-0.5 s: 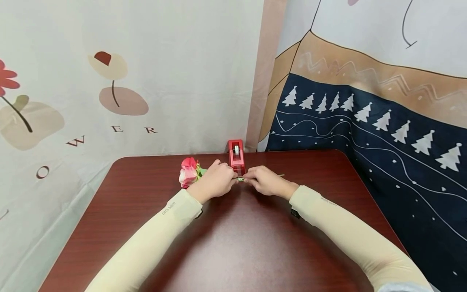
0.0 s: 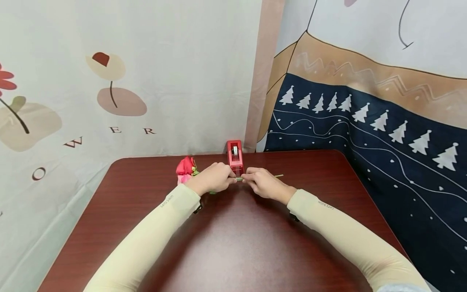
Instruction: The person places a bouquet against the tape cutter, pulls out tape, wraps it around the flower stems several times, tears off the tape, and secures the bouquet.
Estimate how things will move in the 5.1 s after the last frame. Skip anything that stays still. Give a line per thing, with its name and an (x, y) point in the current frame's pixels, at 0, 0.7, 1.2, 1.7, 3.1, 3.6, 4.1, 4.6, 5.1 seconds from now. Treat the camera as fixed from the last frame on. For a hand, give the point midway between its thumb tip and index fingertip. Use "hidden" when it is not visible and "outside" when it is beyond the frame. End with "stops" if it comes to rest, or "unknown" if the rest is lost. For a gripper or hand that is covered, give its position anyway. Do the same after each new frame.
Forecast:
right hand: (235, 182) (234, 181) (235, 181) (235, 180) (234, 177) stops

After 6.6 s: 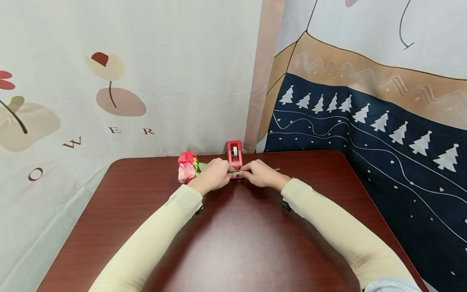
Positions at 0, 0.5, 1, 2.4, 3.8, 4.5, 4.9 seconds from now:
bouquet of red and pink roses: (204, 169) (205, 171) (205, 175) (205, 178) (201, 170) (211, 158) (223, 147)
left hand: (228, 177) (229, 180) (229, 185) (230, 186) (224, 185) (231, 173) (230, 176)
right hand: (233, 175) (234, 178) (234, 182) (231, 176) (235, 185) (237, 186) (239, 179)

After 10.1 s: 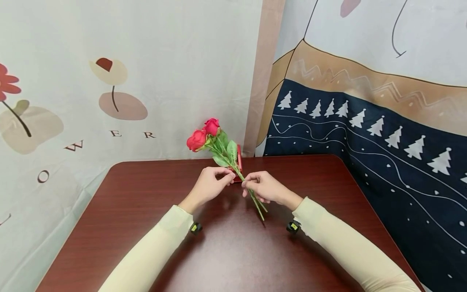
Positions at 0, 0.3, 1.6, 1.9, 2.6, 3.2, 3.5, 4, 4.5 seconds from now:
bouquet of red and pink roses: (226, 156) (225, 156) (227, 155) (228, 155) (229, 157) (233, 161) (250, 156) (275, 162) (284, 171)
right hand: (237, 188) (237, 188) (235, 191) (234, 191) (230, 190) (232, 192) (245, 187) (274, 190) (280, 194)

